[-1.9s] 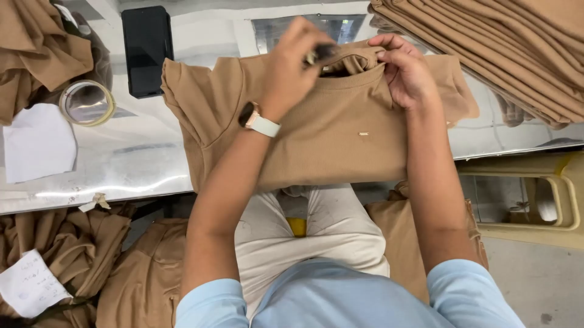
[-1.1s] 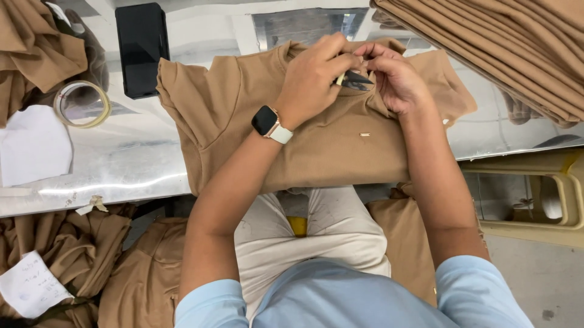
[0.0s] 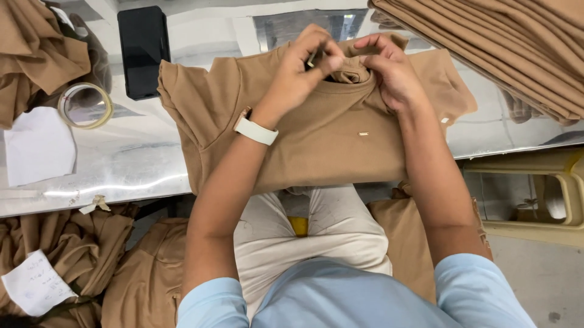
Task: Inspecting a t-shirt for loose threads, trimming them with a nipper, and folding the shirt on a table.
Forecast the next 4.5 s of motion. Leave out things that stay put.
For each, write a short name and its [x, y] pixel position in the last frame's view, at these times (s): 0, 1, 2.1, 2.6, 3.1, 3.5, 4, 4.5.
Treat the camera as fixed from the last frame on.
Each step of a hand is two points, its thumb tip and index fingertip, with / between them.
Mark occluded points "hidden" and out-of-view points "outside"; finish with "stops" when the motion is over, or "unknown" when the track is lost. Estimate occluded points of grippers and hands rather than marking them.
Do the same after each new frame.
black thread nipper: [313, 57] [323, 59] [334, 49] [325, 56] [339, 72] [316, 53] [330, 57] [328, 73]
left hand: [342, 58]/[340, 60] [338, 57]/[328, 63] [346, 56]/[326, 53] [335, 76]/[319, 70] [346, 73]/[360, 62] [331, 51]/[324, 57] [340, 60]/[334, 60] [327, 81]/[325, 70]
right hand: [360, 60]/[358, 47] [343, 58]/[345, 64] [403, 39]/[382, 49] [343, 87]/[347, 57] [347, 73]/[359, 83] [337, 86]/[347, 83] stops

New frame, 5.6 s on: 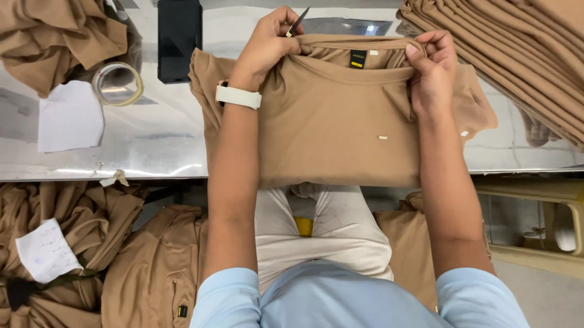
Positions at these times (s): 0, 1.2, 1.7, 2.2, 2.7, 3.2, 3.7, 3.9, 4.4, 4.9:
tan t-shirt: [338, 118] [322, 122] [330, 124] [326, 120] [336, 122] [320, 124] [346, 126] [358, 120] [355, 124] [371, 114]
black thread nipper: [297, 22] [281, 32] [428, 103] [421, 129] [417, 129] [386, 106] [366, 59] [378, 47] [383, 58] [379, 38]
left hand: [299, 49]/[298, 34] [272, 46]/[275, 33] [428, 109]/[411, 108] [432, 163]/[411, 128] [426, 163]/[403, 131] [398, 104]/[387, 107] [371, 63]/[392, 56] [388, 50]/[396, 53] [387, 62]/[393, 50] [394, 38]/[405, 22]
right hand: [409, 48]/[423, 42] [474, 127]/[476, 126] [429, 142]/[445, 122] [465, 110]/[487, 120] [511, 106]/[513, 119] [479, 115]/[509, 100] [481, 83]/[496, 81] [530, 83]/[554, 67] [548, 78]/[546, 68] outside

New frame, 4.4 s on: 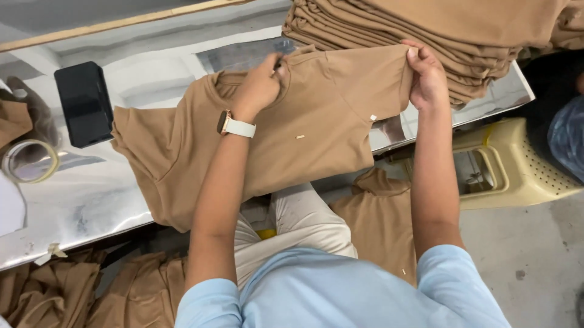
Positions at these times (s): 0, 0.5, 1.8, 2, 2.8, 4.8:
tan t-shirt: [274, 128] [283, 112] [268, 130] [268, 132] [262, 128] [271, 134]
black thread nipper: [276, 66] [263, 51] [269, 54] [270, 55] [266, 51] hidden
left hand: [279, 68]/[284, 57] [274, 48]/[280, 33] [275, 55]/[279, 49] [274, 56]/[281, 47] [272, 52]/[277, 45] unknown
right hand: [408, 50]/[405, 43] [440, 34]/[438, 33] [376, 99]/[374, 106] [368, 101]/[364, 102] [378, 98]/[370, 100] [415, 137]/[439, 127]

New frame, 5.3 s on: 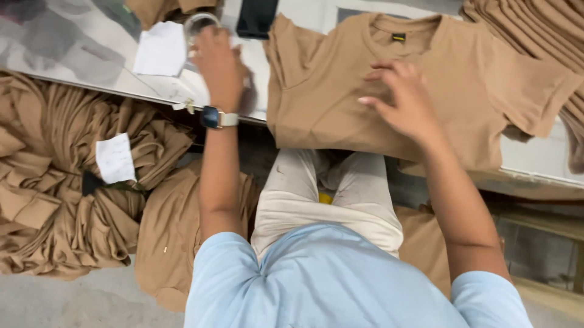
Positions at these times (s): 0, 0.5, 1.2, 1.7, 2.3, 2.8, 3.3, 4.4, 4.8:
tan t-shirt: [406, 91] [406, 91] [406, 91] [406, 91] [396, 96] [398, 95] [398, 93] [386, 84] [397, 87]
left hand: [240, 51]/[233, 38] [327, 104]/[336, 93] [348, 106]/[349, 102] [363, 76]/[356, 76] [410, 14]/[405, 20] [415, 30]/[411, 33] [413, 30]/[402, 24] [239, 3]/[236, 12] [272, 12]/outside
right hand: [364, 100]/[367, 80] [310, 93]/[318, 83] [347, 83]/[354, 86] [372, 85]/[367, 77] [428, 18]/[438, 17] [433, 14]/[441, 16] [432, 10]/[441, 14] [428, 24]/[430, 2] [334, 62]/[339, 38]

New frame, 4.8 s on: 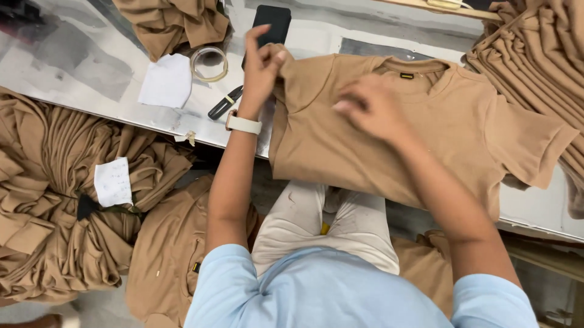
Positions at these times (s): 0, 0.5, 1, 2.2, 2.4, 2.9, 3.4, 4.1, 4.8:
tan t-shirt: [401, 132] [391, 139] [403, 123] [390, 120] [389, 120] [391, 121] [394, 127] [394, 127] [394, 122]
black thread nipper: [225, 103] [225, 103] [225, 103] [225, 103] [225, 103] [225, 103] [225, 103] [367, 146] [385, 149]
left hand: [281, 53]/[271, 34] [367, 110]/[375, 98] [373, 77]/[379, 77] [368, 112]/[363, 123] [368, 111]/[364, 122] [368, 112]/[364, 124] [262, 100]/[249, 89] [358, 146]/[372, 145] [386, 183]/[373, 151]
right hand: [340, 109]/[346, 83] [419, 58]/[424, 50] [408, 130]/[403, 128] [379, 122]/[374, 120] [385, 128]/[383, 130] [386, 137]/[388, 138] [394, 189]/[393, 192] [389, 183]/[388, 188] [397, 170]/[401, 168]

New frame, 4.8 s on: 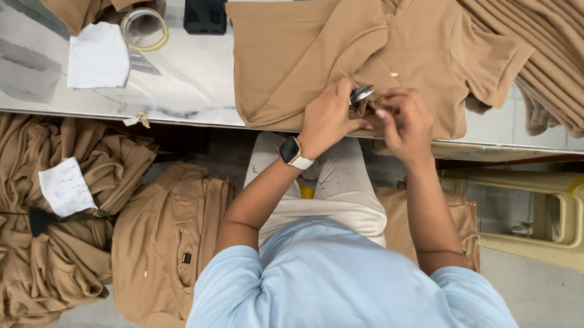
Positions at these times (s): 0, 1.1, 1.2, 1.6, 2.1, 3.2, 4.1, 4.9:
tan t-shirt: [365, 62] [365, 63] [364, 62] [363, 63] [372, 65] [335, 49] [364, 60] [363, 62]
black thread nipper: [360, 94] [345, 94] [346, 95] [358, 95] [171, 76] [152, 60] [153, 83] [153, 83]
left hand: [367, 128]/[349, 97] [352, 101]/[337, 91] [352, 102]/[339, 94] [358, 100]/[348, 95] [182, 77]/[170, 73] [173, 69]/[154, 53] [356, 111]/[357, 92] [336, 99]/[347, 79]
right hand: [377, 109]/[381, 106] [372, 93]/[373, 98] [373, 92]/[375, 99] [376, 89]/[375, 94] [353, 113]/[361, 114] [423, 107]/[424, 98] [375, 112]/[381, 88] [342, 106]/[349, 105]

